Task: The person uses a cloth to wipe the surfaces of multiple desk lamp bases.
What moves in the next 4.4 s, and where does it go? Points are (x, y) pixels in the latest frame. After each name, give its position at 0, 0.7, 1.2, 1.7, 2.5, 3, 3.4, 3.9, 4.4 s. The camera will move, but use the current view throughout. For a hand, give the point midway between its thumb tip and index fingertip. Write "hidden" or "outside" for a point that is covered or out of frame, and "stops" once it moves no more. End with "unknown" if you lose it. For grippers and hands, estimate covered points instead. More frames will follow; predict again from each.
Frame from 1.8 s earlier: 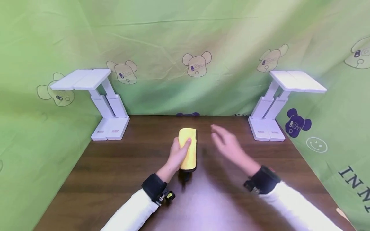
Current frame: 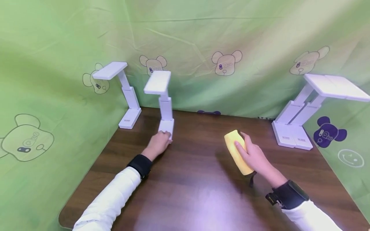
yellow cloth with black trim: (239, 153) (222, 143) (206, 148) (205, 142) (208, 163) (216, 163) (201, 161) (207, 184) (212, 178)
white folding desk lamp: (165, 105) (215, 127) (215, 128) (215, 128) (214, 128) stops
left hand: (169, 140) (206, 167) (202, 169) (202, 171) (207, 149) (208, 151) (207, 151) (207, 153) (207, 154)
right hand: (241, 139) (224, 145) (209, 152) (209, 145) (211, 165) (218, 168) (205, 164) (208, 183) (211, 180)

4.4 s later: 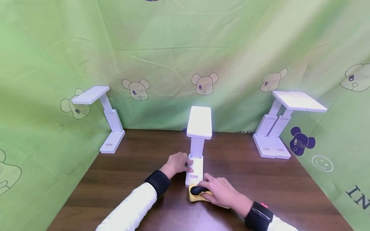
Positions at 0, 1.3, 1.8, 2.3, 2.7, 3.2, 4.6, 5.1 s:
yellow cloth with black trim: (199, 194) (208, 173) (208, 169) (223, 200) (203, 175) (176, 170) hidden (185, 170)
left hand: (194, 170) (197, 173) (197, 173) (196, 172) (200, 168) (179, 160) unknown
right hand: (198, 197) (207, 161) (208, 158) (211, 184) (202, 166) (187, 176) (195, 180) (194, 180)

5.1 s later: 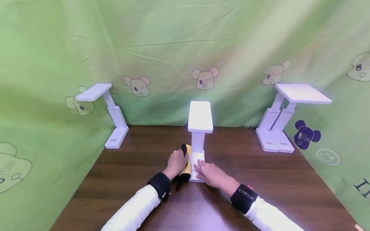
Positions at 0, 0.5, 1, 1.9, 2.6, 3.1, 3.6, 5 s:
yellow cloth with black trim: (186, 165) (176, 169) (176, 164) (180, 168) (197, 163) (202, 164) (222, 167) (199, 152)
white folding desk lamp: (198, 139) (199, 139) (220, 121) (257, 114) stops
white folding desk lamp: (115, 113) (115, 113) (115, 113) (115, 113) (115, 113) (115, 113) (115, 112) (199, 136)
left hand: (186, 159) (175, 164) (173, 159) (179, 163) (196, 152) (186, 144) (117, 143) (197, 177)
right hand: (195, 174) (193, 182) (225, 162) (254, 148) (197, 154) (197, 156) (218, 156) (200, 152)

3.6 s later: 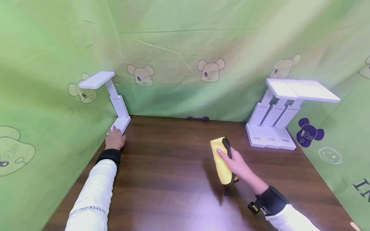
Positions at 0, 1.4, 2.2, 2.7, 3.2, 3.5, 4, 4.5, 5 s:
yellow cloth with black trim: (224, 162) (201, 146) (197, 147) (198, 146) (211, 159) (197, 164) (202, 167) (202, 172) (202, 177)
white folding desk lamp: (118, 103) (203, 130) stops
left hand: (119, 134) (198, 170) (193, 173) (195, 177) (192, 164) (194, 151) (196, 156) stops
right hand: (220, 151) (202, 146) (198, 148) (201, 150) (206, 161) (196, 166) (202, 170) unknown

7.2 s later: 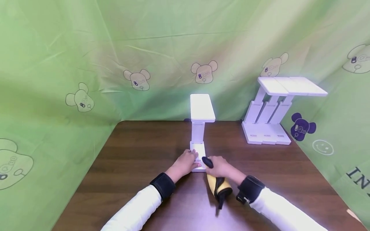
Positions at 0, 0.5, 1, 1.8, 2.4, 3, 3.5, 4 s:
yellow cloth with black trim: (217, 180) (210, 159) (182, 157) (186, 151) (186, 157) (182, 171) (177, 153) (180, 156)
white folding desk lamp: (198, 130) (198, 130) (198, 130) (199, 130) (198, 130) (198, 129) (209, 119) hidden
left hand: (200, 163) (205, 151) (185, 148) (184, 142) (185, 147) (181, 158) (171, 145) (176, 148)
right hand: (209, 170) (209, 149) (187, 162) (197, 163) (197, 163) (196, 165) (206, 157) unknown

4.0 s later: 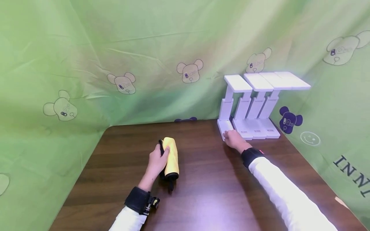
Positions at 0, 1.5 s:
yellow cloth with black trim: (171, 159) (192, 140)
left hand: (165, 151) (180, 138)

